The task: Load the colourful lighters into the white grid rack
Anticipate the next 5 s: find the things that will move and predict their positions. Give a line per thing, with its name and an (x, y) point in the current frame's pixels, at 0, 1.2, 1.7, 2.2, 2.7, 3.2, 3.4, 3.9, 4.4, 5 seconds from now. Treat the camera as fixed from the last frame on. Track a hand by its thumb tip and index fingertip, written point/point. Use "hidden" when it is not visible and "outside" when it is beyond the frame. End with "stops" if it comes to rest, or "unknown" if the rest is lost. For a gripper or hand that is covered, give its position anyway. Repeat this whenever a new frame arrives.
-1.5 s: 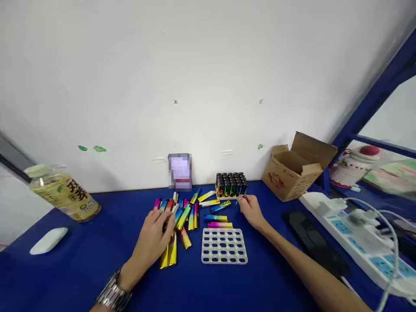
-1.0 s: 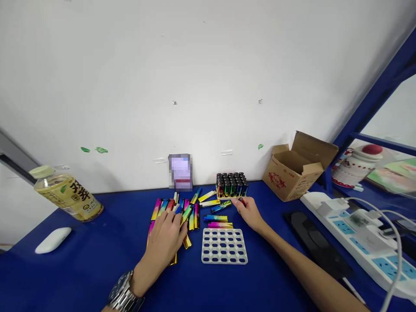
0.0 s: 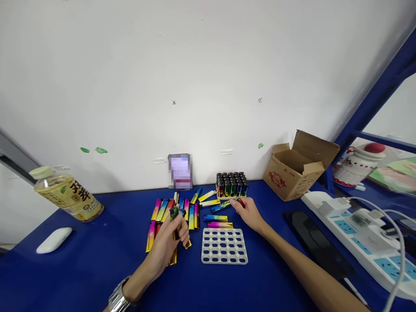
green and yellow lighter: (174, 217) hidden (201, 240) (209, 226) (215, 228) (215, 230) (214, 228) (213, 232) (209, 227) (208, 228)
red and yellow lighter: (240, 202) (239, 204) (238, 205) (239, 204) (240, 204) (240, 205) (240, 205) (239, 206) (222, 228) (220, 227)
left hand: (184, 212)/(182, 225) (206, 232)/(212, 227) (198, 245)/(197, 247) (210, 227)/(213, 227) (214, 233)/(220, 227) (213, 231)/(215, 235) (215, 229)/(216, 235) (213, 234)/(212, 240) (208, 229)/(208, 236) (206, 231)/(208, 235)
right hand: (229, 199)/(241, 210) (228, 201)/(238, 213) (227, 202)/(240, 213) (227, 202)/(240, 212) (228, 201)/(236, 213) (229, 201)/(234, 213) (228, 203)/(234, 214) (237, 193)/(229, 202) (218, 226)/(218, 227) (213, 240)/(218, 226)

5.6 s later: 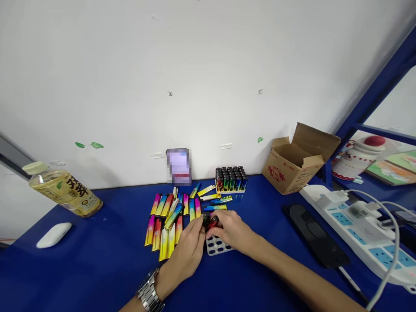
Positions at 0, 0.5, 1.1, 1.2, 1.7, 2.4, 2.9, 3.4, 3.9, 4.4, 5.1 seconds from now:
blue and yellow lighter: (174, 216) (174, 216) (181, 205) (183, 206) (183, 210) (187, 221) (188, 222) (182, 224) (199, 220) (208, 229) (212, 229)
pink and yellow lighter: hidden (218, 213) (215, 210) (221, 204) (237, 191) (238, 199) (236, 199) (233, 202) (232, 200) (234, 202) (225, 213)
left hand: (204, 226)/(209, 231) (196, 225)/(204, 210) (182, 209)/(183, 203) (182, 208)/(184, 202) (187, 209)/(189, 214) (188, 209)/(189, 232) (188, 209)/(190, 231) (181, 210)/(183, 232) (200, 221)/(205, 218) (212, 234)/(212, 231) (216, 234)/(210, 236)
right hand: (203, 231)/(212, 226) (217, 214)/(218, 215) (218, 211)/(218, 213) (219, 206)/(218, 208) (229, 192)/(233, 197) (230, 198)/(238, 209) (226, 198)/(236, 211) (223, 200)/(235, 214) (222, 199)/(234, 213) (221, 198)/(232, 212) (221, 207)/(229, 217)

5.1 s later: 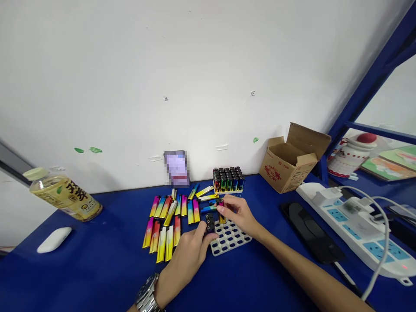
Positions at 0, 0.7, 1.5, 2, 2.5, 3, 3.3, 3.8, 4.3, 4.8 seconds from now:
pink and yellow lighter: (222, 212) (216, 230) (213, 241) stops
blue and yellow lighter: (190, 211) (190, 211) (190, 211) (190, 215) (194, 215) (184, 212) (185, 218) (187, 228) (183, 224) (183, 228)
blue and yellow lighter: (209, 208) (209, 208) (209, 208) (220, 215) (221, 217) (228, 202) (231, 208) (231, 208) (231, 198) (229, 206)
left hand: (214, 233)/(209, 236) (207, 232)/(207, 244) (188, 220)/(184, 218) (190, 223)/(189, 224) (190, 219)/(189, 218) (192, 212)/(191, 216) unknown
right hand: (218, 207)/(226, 217) (210, 248)/(224, 238) (208, 249)/(227, 244) (217, 216)/(218, 214) (215, 220)/(218, 220) (219, 200)/(222, 206) (226, 197)/(232, 216) (228, 196)/(231, 215) (222, 199)/(228, 205) (222, 209)/(229, 219)

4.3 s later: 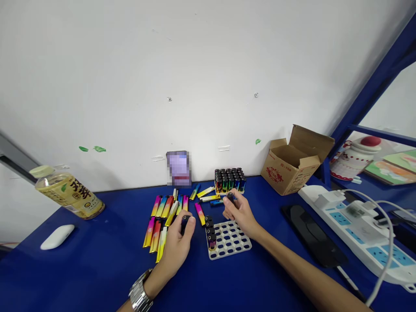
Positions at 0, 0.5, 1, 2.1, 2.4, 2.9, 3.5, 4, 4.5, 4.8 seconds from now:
blue and yellow lighter: (185, 224) (184, 228) (184, 228) (210, 242) stops
blue and yellow lighter: (232, 199) (230, 207) (229, 209) (221, 216) (222, 212) (220, 218) stops
white and yellow lighter: (172, 212) (172, 212) (172, 212) (172, 212) (172, 212) (172, 212) (172, 212) (181, 208) (189, 203) (191, 208)
blue and gold lighter: (217, 203) (217, 203) (217, 203) (217, 203) (217, 203) (217, 203) (217, 203) (231, 201) (231, 196) (233, 201)
left hand: (193, 216)/(191, 225) (194, 220)/(185, 234) (193, 218)/(186, 235) (208, 244)/(210, 247) (204, 240)/(207, 249) (205, 236)/(197, 246) (177, 174)/(177, 180) (179, 203)/(178, 207) (194, 201)/(194, 207) (197, 206)/(190, 224)
right hand: (224, 199)/(229, 206) (223, 210)/(230, 220) (222, 212)/(232, 220) (214, 227)/(218, 218) (211, 217)/(223, 218) (211, 225)/(222, 226) (222, 202)/(219, 197) (223, 202)/(226, 199) (222, 197)/(229, 201) (223, 201)/(236, 212)

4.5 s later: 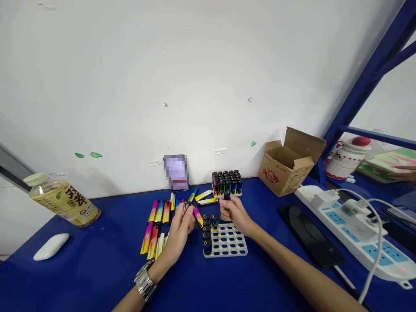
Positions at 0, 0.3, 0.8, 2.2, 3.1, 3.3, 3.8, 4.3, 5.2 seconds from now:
white and yellow lighter: (186, 207) (189, 212) (188, 218) hidden (198, 216) hidden hidden hidden hidden
blue and gold lighter: (227, 198) (229, 204) (227, 205) (222, 219) (217, 233) stops
pink and yellow lighter: (198, 217) (198, 217) (198, 217) (198, 217) (198, 217) (198, 217) (193, 214) (191, 209) (182, 217)
white and yellow lighter: (207, 201) (207, 201) (207, 201) (207, 201) (207, 201) (207, 201) (206, 203) (212, 205) (221, 199)
left hand: (192, 205)/(192, 211) (195, 209)/(188, 228) (195, 214)/(185, 231) unknown
right hand: (220, 200)/(227, 204) (221, 204)/(234, 215) (217, 206)/(231, 216) (210, 234)/(217, 220) (220, 217)/(225, 225) (217, 222)/(221, 230) (216, 205)/(212, 200) (219, 208)/(215, 206) (215, 205)/(215, 203)

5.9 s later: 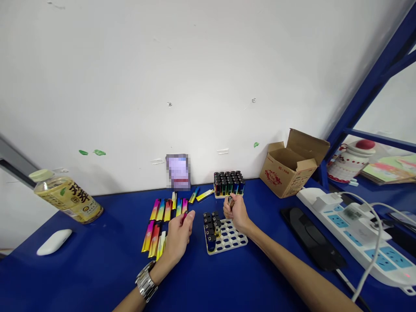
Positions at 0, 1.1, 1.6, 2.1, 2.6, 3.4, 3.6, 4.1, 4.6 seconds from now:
white grid rack: (226, 235) (226, 235) (226, 235) (226, 235) (226, 235) (226, 235) (226, 235) (226, 236) (206, 229)
pink and yellow lighter: (184, 217) (214, 232) (214, 229) (218, 228) (219, 226) (217, 227) (219, 227) (198, 217) (198, 217)
white and yellow lighter: (230, 201) (227, 208) (223, 238) (222, 240) stops
left hand: (193, 209)/(187, 228) (219, 231)/(222, 228) (215, 231)/(218, 225) (215, 228)/(220, 225) (216, 225)/(219, 224) (214, 225)/(219, 227) (216, 225)/(219, 228) (199, 214)/(200, 213) (174, 209)/(173, 210)
right hand: (227, 190)/(230, 209) (230, 195)/(228, 202) (227, 241)/(224, 236) (227, 250)/(230, 240) (228, 258)/(234, 251) (219, 231)/(229, 240) (221, 237)/(227, 243) (238, 256)/(220, 222) (209, 244)/(203, 215)

